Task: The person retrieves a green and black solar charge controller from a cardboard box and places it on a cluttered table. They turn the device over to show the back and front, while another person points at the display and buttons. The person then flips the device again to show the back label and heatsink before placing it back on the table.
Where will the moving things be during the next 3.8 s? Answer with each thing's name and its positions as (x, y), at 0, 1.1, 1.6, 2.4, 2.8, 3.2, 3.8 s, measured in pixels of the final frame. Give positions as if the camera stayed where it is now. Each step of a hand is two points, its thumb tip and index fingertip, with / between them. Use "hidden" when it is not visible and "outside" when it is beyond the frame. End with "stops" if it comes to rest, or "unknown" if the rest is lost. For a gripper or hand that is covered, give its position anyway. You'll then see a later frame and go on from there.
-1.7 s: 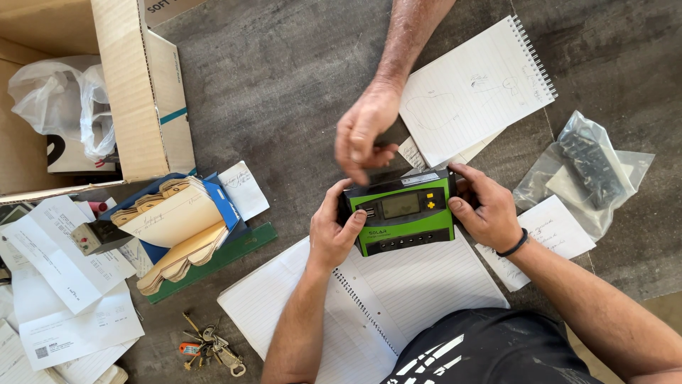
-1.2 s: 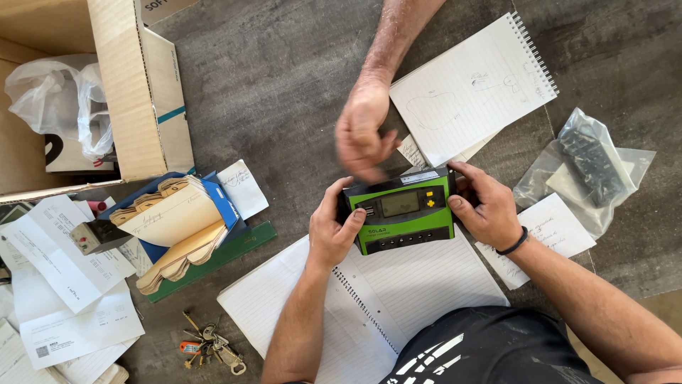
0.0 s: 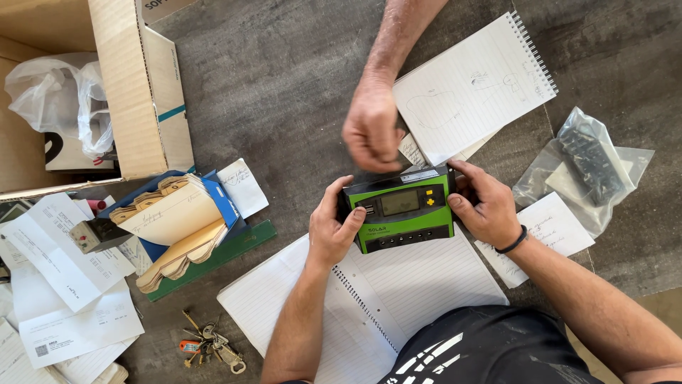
left hand: (363, 209)/(349, 177) (363, 206)/(353, 183) (365, 231)/(345, 201) (421, 337)/(402, 316) (380, 342)/(339, 314) (375, 335)/(338, 303) (392, 272)/(353, 243)
right hand: (448, 195)/(450, 160) (449, 197)/(453, 162) (449, 198)/(447, 174) (632, 211)/(624, 198) (673, 203)/(674, 197) (674, 197)/(675, 193) (677, 187)/(678, 183)

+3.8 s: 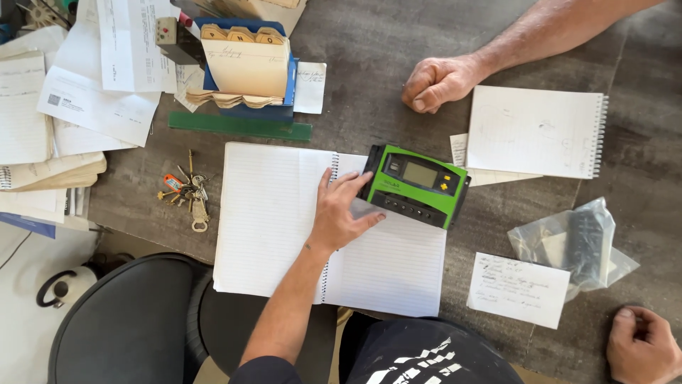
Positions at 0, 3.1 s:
left hand: (384, 216)/(370, 175) (384, 229)/(389, 153)

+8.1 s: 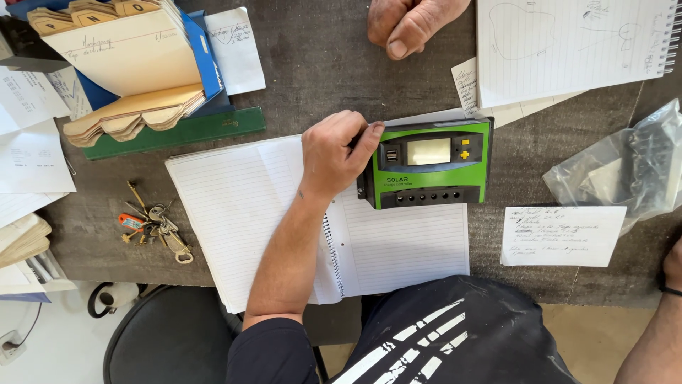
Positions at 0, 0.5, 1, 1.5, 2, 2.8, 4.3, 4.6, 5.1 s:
left hand: (380, 124)/(360, 144) (418, 240)/(418, 224) (404, 243)/(408, 215) (425, 247)/(433, 217) (418, 256)/(406, 213) (393, 258)/(379, 272) stops

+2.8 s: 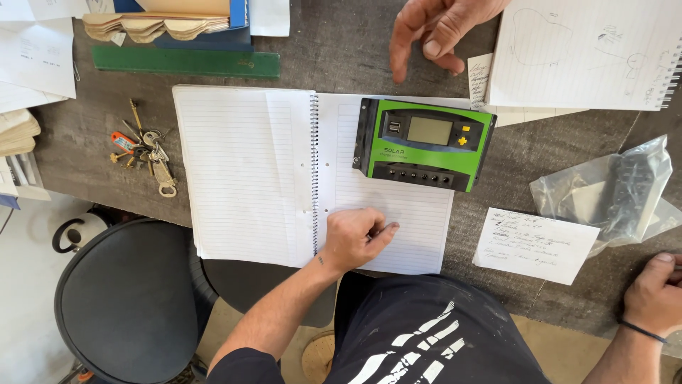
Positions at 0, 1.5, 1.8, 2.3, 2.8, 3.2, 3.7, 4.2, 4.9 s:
green and black solar charge controller: (425, 144) (425, 144) (425, 144) (425, 144) (425, 144) (425, 144) (429, 173) (425, 208) (419, 208)
left hand: (393, 223)/(377, 234) (395, 223)/(376, 236) (395, 223)/(375, 237) (394, 223)/(374, 237) (396, 229)/(387, 232) (382, 167)/(362, 90) (391, 194)/(377, 138) (366, 189)/(374, 194) (362, 187)/(375, 193)
right hand: (668, 256)/(663, 262) (667, 258)/(664, 263) (667, 257)/(664, 262) (667, 256)/(664, 261) (669, 254)/(664, 260) (668, 258)/(664, 264) (670, 260)/(655, 287) (676, 261)/(657, 285) (667, 262)/(667, 264)

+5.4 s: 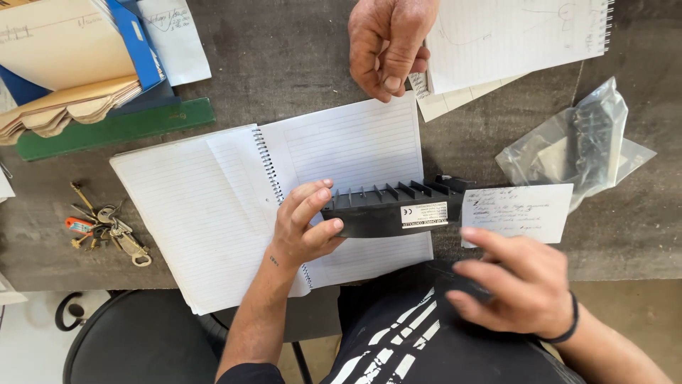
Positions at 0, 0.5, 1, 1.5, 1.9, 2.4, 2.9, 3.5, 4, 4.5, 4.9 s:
left hand: (348, 221)/(342, 221) (349, 224)/(341, 218) (347, 226)/(341, 217) (352, 223)/(333, 218) (348, 225)/(331, 194) (350, 230)/(332, 205) stops
right hand: (453, 293)/(460, 270) (417, 263)/(436, 263) (408, 267)/(418, 259) (536, 214)/(542, 216) (606, 233)/(616, 224) (604, 226)/(613, 214) (606, 222)/(613, 213) stops

